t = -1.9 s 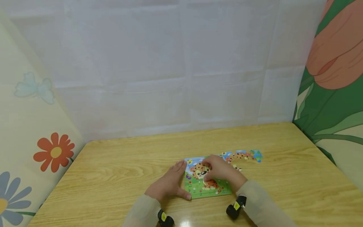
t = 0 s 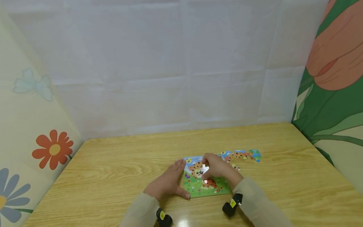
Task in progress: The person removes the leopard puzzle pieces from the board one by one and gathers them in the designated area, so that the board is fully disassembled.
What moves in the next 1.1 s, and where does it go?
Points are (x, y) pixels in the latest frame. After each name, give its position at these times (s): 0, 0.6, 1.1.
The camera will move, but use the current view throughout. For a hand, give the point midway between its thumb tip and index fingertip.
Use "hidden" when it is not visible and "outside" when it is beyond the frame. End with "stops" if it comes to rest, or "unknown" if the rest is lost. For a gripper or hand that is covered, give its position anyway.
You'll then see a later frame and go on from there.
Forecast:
right hand: (190, 169) (190, 166) (193, 160)

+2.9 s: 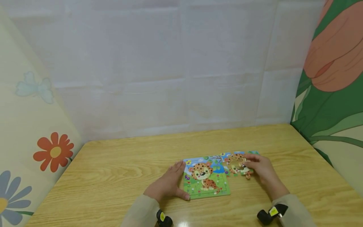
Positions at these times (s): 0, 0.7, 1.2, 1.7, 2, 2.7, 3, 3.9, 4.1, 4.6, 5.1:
right hand: (231, 159) (231, 162) (231, 160) (225, 153) (215, 155) (200, 166) (198, 169) (197, 173) (197, 173) (197, 173) (196, 168)

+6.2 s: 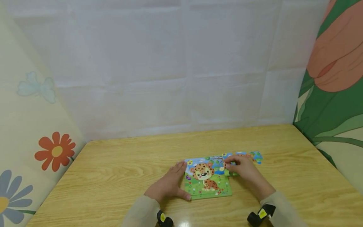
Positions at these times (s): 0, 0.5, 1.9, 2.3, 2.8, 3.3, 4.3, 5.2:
blue and green puzzle piece: (228, 170) (240, 168) (262, 170) (262, 169) (262, 168) (260, 168) (264, 170) (264, 170)
right hand: (213, 162) (223, 160) (246, 162) (245, 162) (245, 162) (244, 157) (209, 164) (183, 183)

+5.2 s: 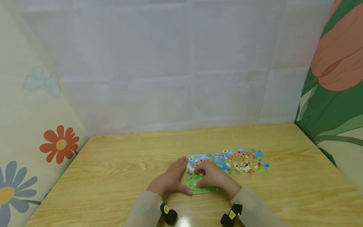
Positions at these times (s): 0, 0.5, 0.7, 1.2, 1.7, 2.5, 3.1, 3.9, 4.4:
green grass corner puzzle piece: (194, 185) (194, 185) (194, 183) (194, 182) (194, 181) (196, 181) (209, 176) (233, 179) (237, 181)
right hand: (184, 179) (185, 180) (184, 180) (184, 179) (182, 179) (184, 173) (196, 165) (219, 169) (223, 172)

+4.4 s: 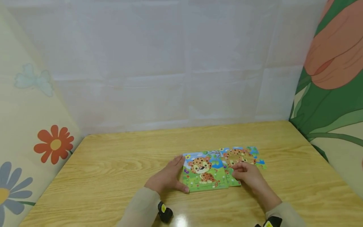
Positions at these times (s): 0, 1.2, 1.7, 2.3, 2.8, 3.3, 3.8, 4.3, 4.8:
right hand: (219, 170) (220, 172) (211, 167) (195, 170) (188, 177) (188, 180) (189, 179) (190, 175) (192, 171)

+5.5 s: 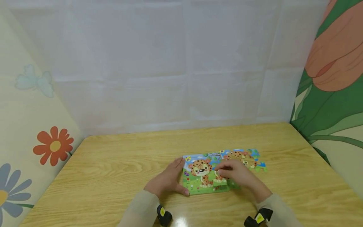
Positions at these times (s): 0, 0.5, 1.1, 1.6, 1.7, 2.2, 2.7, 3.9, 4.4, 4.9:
leopard paws puzzle piece: (220, 178) (231, 178) (243, 178) (252, 180) stops
right hand: (203, 170) (215, 168) (228, 170) (234, 173) (234, 174) (232, 174) (233, 174) (210, 167) (201, 173) (200, 178)

